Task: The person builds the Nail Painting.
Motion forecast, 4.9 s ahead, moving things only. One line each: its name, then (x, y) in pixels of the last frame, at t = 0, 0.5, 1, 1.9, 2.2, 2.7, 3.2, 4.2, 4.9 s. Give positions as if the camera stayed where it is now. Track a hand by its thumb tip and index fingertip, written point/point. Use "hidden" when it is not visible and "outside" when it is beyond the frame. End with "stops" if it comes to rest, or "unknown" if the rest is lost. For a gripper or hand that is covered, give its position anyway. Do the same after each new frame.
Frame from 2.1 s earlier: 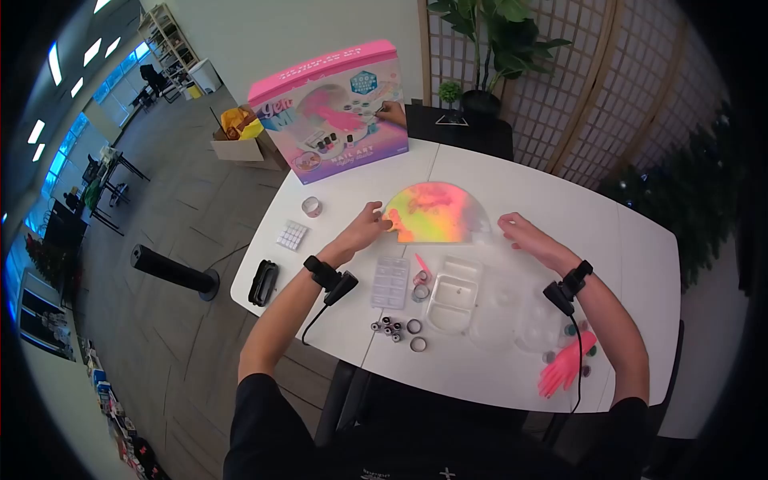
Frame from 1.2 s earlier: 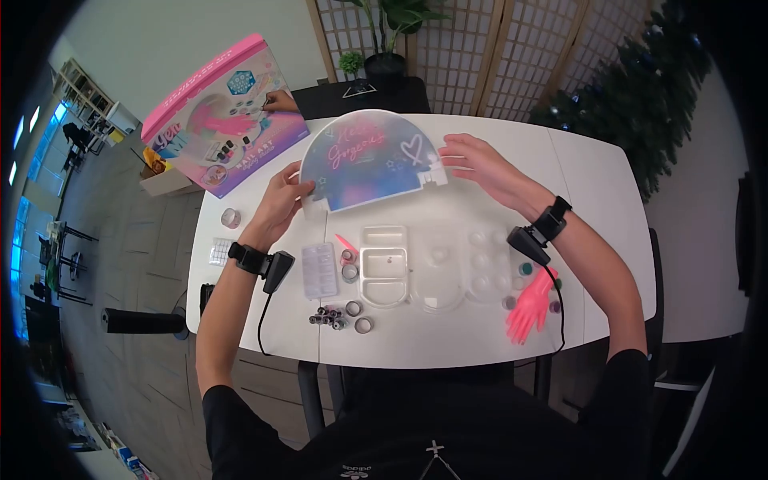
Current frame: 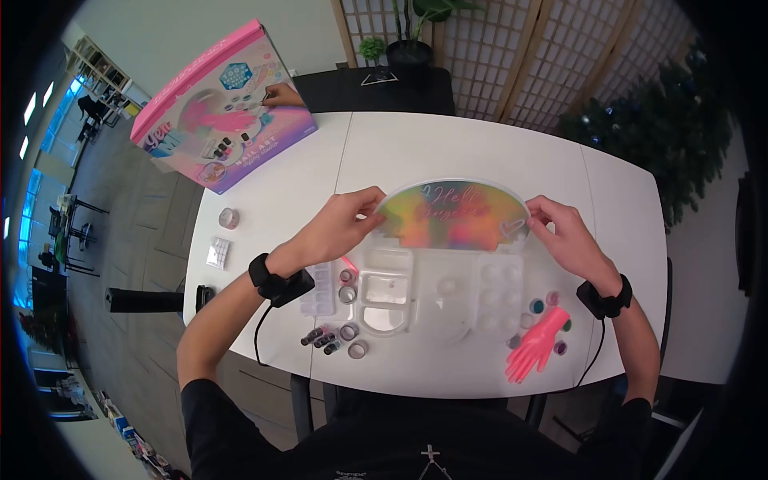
holographic semicircular backboard: (451, 216) (453, 215) (454, 219) (451, 233) (449, 245) (448, 246) (447, 246) (444, 239) (444, 239)
left hand: (380, 216)/(383, 212) (382, 216)/(385, 212) (384, 220)/(388, 215) (377, 231)/(386, 226) (379, 249)/(387, 242) (376, 253)/(382, 248) (378, 249)/(377, 252) (333, 258)/(331, 253) (336, 264)/(330, 260)
right hand: (530, 221)/(524, 214) (532, 221)/(527, 214) (530, 225)/(524, 219) (526, 240)/(520, 231) (520, 253)/(514, 247) (517, 253)/(511, 248) (515, 256)/(515, 254) (532, 261)/(524, 236) (446, 309)/(442, 299)

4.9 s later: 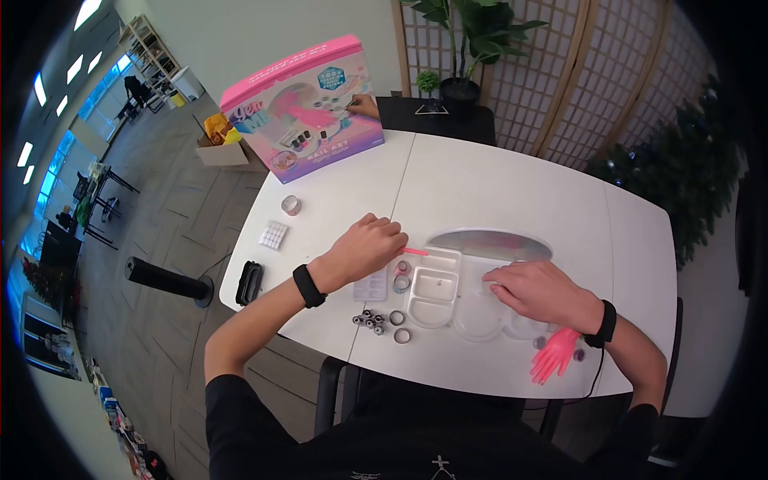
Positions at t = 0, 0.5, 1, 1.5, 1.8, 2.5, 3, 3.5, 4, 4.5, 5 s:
pink nail file: (413, 252) (440, 258) (442, 256) (437, 256) (436, 258) (436, 258) (436, 258) (436, 258) (436, 258) (436, 258) hidden
clear compartment tray of false nails: (371, 284) (371, 284) (371, 284) (371, 284) (371, 284) (371, 284) (372, 274) (374, 273) (374, 272) (385, 238) (437, 243)
left hand: (399, 251)/(394, 247) (425, 259)/(419, 253) (425, 261)/(418, 254) (392, 241)/(391, 234) (357, 259)/(348, 239) (355, 267)/(347, 253) (354, 266)/(347, 255) (366, 272)/(360, 269) (365, 270)/(359, 272) (372, 242)/(369, 245) (420, 245)/(410, 246)
right hand: (496, 288)/(492, 283) (472, 283)/(471, 280) (457, 276)/(461, 277) (455, 275)/(458, 276) (457, 268)/(441, 267) (450, 305)/(436, 300) (405, 301)/(401, 298) (408, 299)/(398, 295) (405, 298)/(390, 291) (462, 261)/(456, 256) (484, 271)/(475, 264)

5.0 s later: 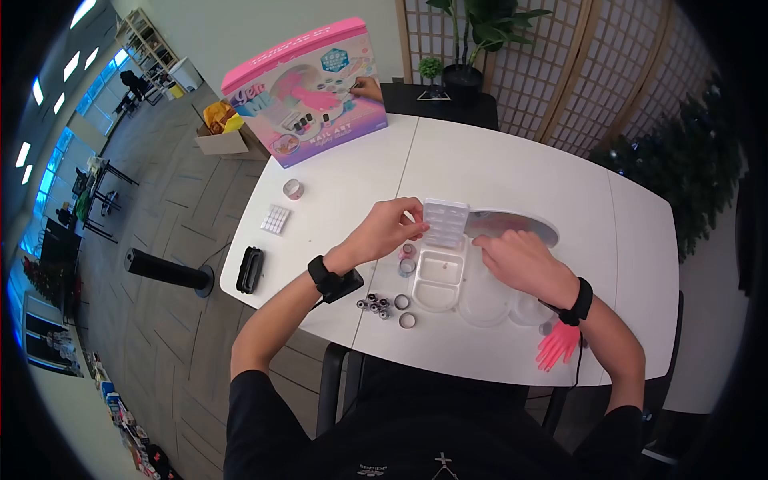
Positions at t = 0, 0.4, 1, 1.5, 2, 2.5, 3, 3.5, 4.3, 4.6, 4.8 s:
blue sticker roll: (407, 266) (407, 266) (407, 266) (407, 266) (407, 266) (402, 270) (453, 359) (478, 380) (475, 381) (479, 387) (481, 391)
left hand: (426, 227)/(415, 227) (429, 229)/(420, 230) (429, 234)/(425, 232) (428, 234)/(420, 233) (402, 264)/(402, 258) (395, 273)/(395, 272) (433, 369)/(440, 364) (455, 392)/(467, 380) (466, 392)/(465, 395) (474, 402)/(470, 403) (475, 407)/(468, 405)
right hand: (491, 254)/(482, 246) (481, 245)/(483, 244) (470, 240)/(479, 249) (470, 240)/(476, 245) (486, 253)/(489, 256) (501, 302)/(498, 291) (484, 377)/(471, 357) (483, 398)/(485, 392) (473, 395)/(479, 387) (479, 397)/(484, 395) (480, 398)/(486, 396)

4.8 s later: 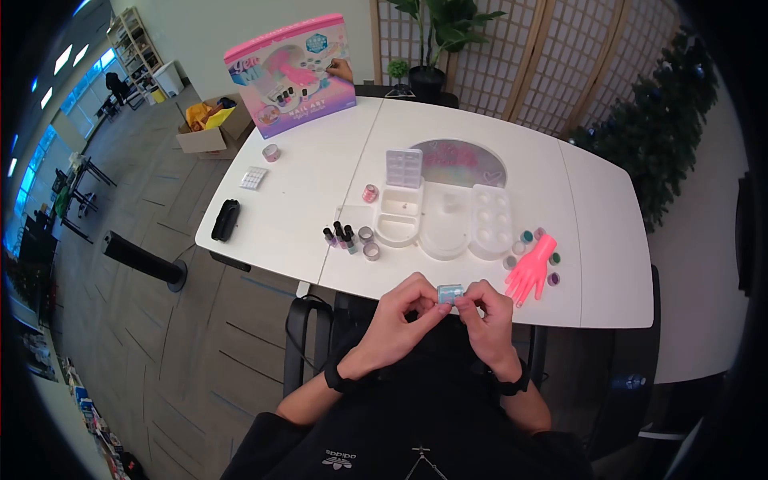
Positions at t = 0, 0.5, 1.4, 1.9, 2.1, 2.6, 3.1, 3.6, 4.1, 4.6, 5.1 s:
blue sticker roll: (450, 294) (442, 290) (450, 288) (445, 292) (445, 291) (444, 288) (444, 289) (435, 259) (405, 220) (392, 198) (388, 206)
left hand: (446, 307)/(439, 307) (437, 302)/(429, 307) (440, 304)/(442, 294) (437, 300)/(438, 295) (438, 303)/(435, 299) (438, 297)/(441, 288) (435, 304)/(437, 298) (426, 270)/(424, 266) (396, 229)/(396, 224) (359, 204)/(359, 197) (351, 192)/(354, 187)
right hand: (450, 299)/(456, 301) (447, 306)/(444, 295) (456, 297)/(451, 292) (446, 302)/(448, 300) (450, 300)/(448, 296) (448, 300)/(448, 297) (451, 297)/(448, 293) (444, 266)/(447, 254) (407, 219)/(402, 214) (391, 201)/(396, 192) (395, 202)/(392, 201)

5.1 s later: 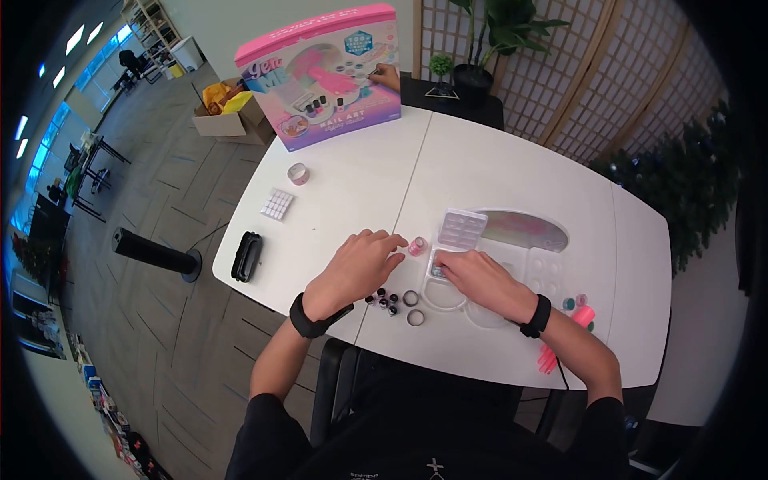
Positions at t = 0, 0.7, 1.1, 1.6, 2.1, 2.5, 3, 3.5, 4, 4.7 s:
pink sticker roll: (416, 246) (418, 246) (417, 249) (416, 250) (427, 263) (453, 340) (463, 365) (470, 370) (492, 366) (490, 369)
left hand: (400, 257)/(402, 246) (405, 249)/(417, 242) (413, 252)/(417, 247) (413, 252)/(414, 250) (419, 269)/(424, 264) (443, 342)/(449, 335) (460, 374)/(481, 343) (465, 369)/(480, 345) (475, 389)/(478, 373) (482, 390)/(482, 382)
right hand: (447, 269)/(443, 265) (457, 269)/(449, 260) (459, 272)/(451, 266) (459, 272)/(451, 266) (460, 272)/(450, 260) (468, 347)/(458, 334) (475, 380)/(471, 372) (480, 385)/(484, 380) (492, 382)/(501, 378) (490, 387)/(494, 380)

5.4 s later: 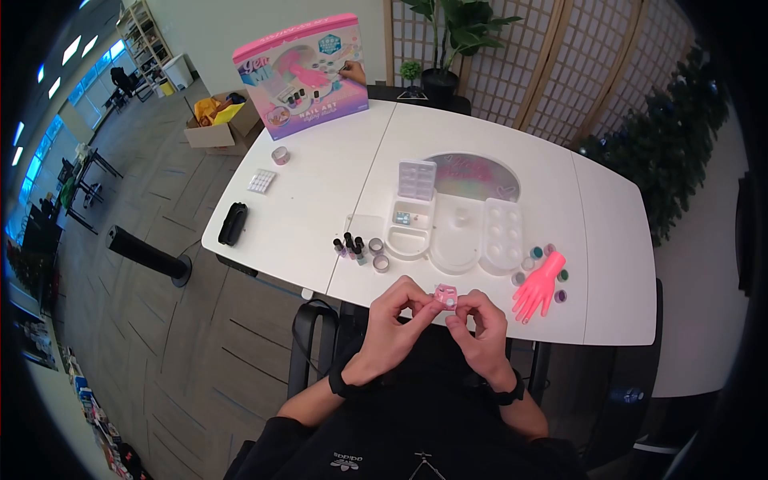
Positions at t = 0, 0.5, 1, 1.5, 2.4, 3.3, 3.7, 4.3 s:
pink sticker roll: (445, 296) (453, 298) (448, 298) (443, 296) (444, 281) (422, 197) (404, 209) (401, 210)
left hand: (439, 306)/(433, 306) (448, 315)/(444, 302) (442, 307)/(441, 299) (434, 301)/(435, 299) (434, 285)/(434, 286) (391, 213)/(400, 200) (382, 228)/(399, 214) (381, 228)/(400, 213)
right hand: (442, 317)/(449, 309) (452, 304)/(461, 307) (461, 306)/(457, 301) (444, 311)/(447, 294) (451, 294)/(462, 277) (424, 202)/(431, 198) (414, 214)/(412, 206) (411, 215)/(407, 211)

